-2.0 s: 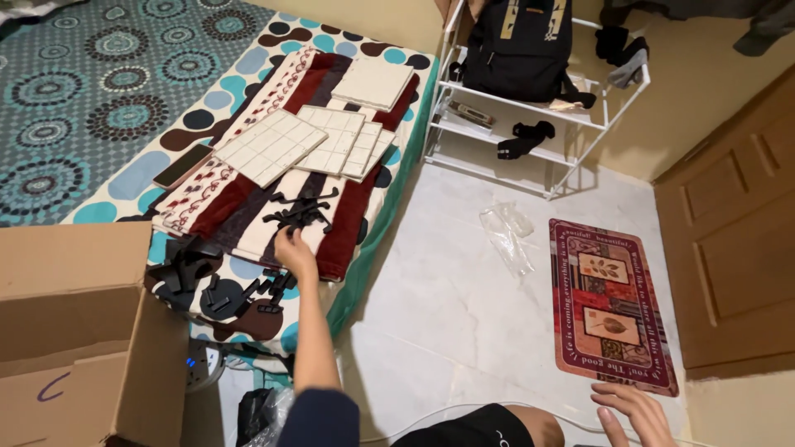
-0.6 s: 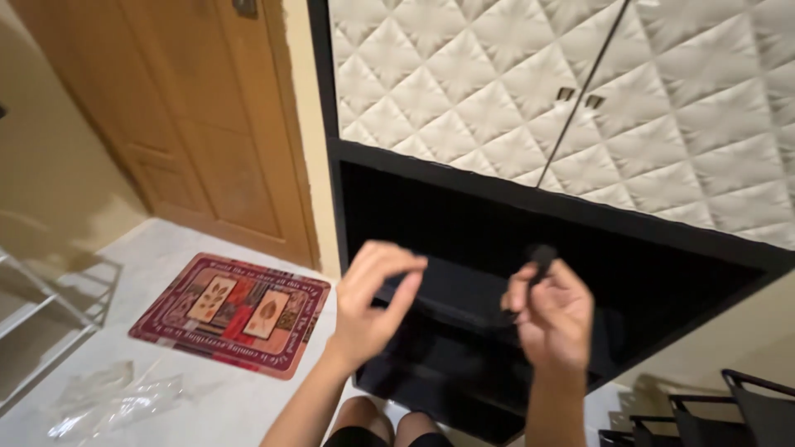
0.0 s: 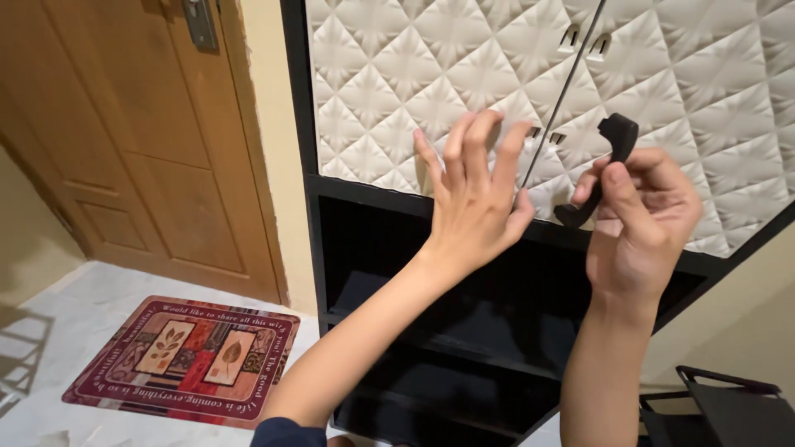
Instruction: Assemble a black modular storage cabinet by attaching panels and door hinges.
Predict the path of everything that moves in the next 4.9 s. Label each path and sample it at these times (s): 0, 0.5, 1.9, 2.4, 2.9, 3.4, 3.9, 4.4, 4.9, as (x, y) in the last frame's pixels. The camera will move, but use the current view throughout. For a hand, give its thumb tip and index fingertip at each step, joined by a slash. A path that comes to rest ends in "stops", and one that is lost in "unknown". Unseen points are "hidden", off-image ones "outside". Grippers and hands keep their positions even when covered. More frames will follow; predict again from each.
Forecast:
black curved plastic handle: (607, 171) (602, 145) (598, 139) (591, 150) (592, 120) (575, 79) (571, 167) (556, 183) (556, 150)
white quilted cabinet door: (435, 75) (435, 75) (439, 50) (436, 47) (454, 75) (462, 43) outside outside outside
left hand: (523, 194)/(527, 128) (530, 167)/(552, 128) outside (614, 17)/outside (641, 21)/outside outside (677, 43)/outside outside outside
right hand: (614, 168)/(613, 169) (603, 133)/(602, 140) (612, 134)/(592, 129) (609, 133)/(580, 132) (596, 115)/(585, 117) (561, 81)/(560, 85) (552, 165)/(558, 170) (547, 192)/(565, 164) (542, 153)/(544, 152)

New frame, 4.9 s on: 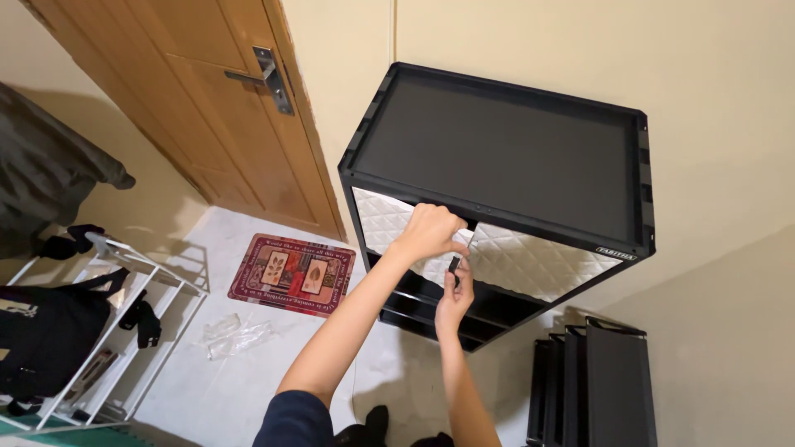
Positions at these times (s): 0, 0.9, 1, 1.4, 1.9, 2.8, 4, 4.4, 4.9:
black curved plastic handle: (453, 269) (457, 267) (458, 266) (455, 268) (454, 269) (459, 272) (442, 320) (357, 327) (300, 334)
white quilted cabinet door: (407, 236) (403, 235) (403, 235) (402, 235) (402, 236) (402, 234) (397, 253) (359, 265) (326, 276)
left hand: (467, 255)/(457, 232) (468, 254)/(458, 232) (468, 254)/(458, 232) (468, 257)/(454, 234) (467, 257)/(456, 233) (451, 265)/(465, 225) (434, 333)/(434, 317) (329, 309)/(348, 309) (295, 301)/(308, 304)
right hand: (448, 271)/(449, 270) (451, 269)/(454, 267) (453, 270)/(456, 265) (450, 271)/(453, 266) (450, 271)/(449, 274) (456, 269)/(459, 264) (468, 315)/(458, 312) (369, 344)/(380, 309) (308, 342)/(306, 315)

